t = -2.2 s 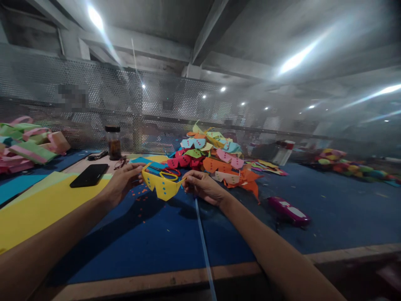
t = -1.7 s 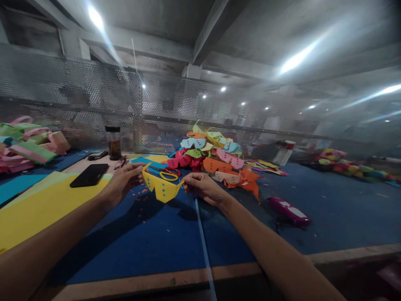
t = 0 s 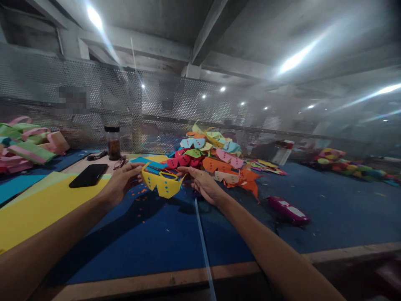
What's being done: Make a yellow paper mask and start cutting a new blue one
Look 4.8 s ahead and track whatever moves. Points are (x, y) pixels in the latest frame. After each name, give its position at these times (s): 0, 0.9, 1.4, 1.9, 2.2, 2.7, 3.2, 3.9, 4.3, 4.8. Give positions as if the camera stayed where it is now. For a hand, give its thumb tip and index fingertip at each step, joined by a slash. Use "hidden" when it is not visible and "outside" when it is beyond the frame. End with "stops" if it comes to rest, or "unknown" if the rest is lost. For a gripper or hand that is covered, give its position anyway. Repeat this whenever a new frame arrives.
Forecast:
yellow paper mask: (162, 183) (160, 182) (161, 182) (161, 181) (161, 181) (161, 185) (162, 182) (164, 177) stops
right hand: (188, 168)/(179, 170) (178, 182)/(175, 182) (182, 176)/(181, 179) (183, 175)/(182, 178) (183, 176)/(182, 179) (182, 178)/(181, 180) (183, 175)/(182, 179) (186, 173)/(185, 175) stops

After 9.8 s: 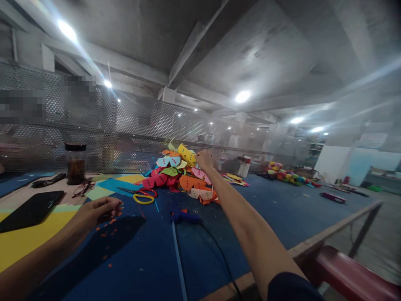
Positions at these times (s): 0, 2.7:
left hand: (122, 199)/(121, 205) outside

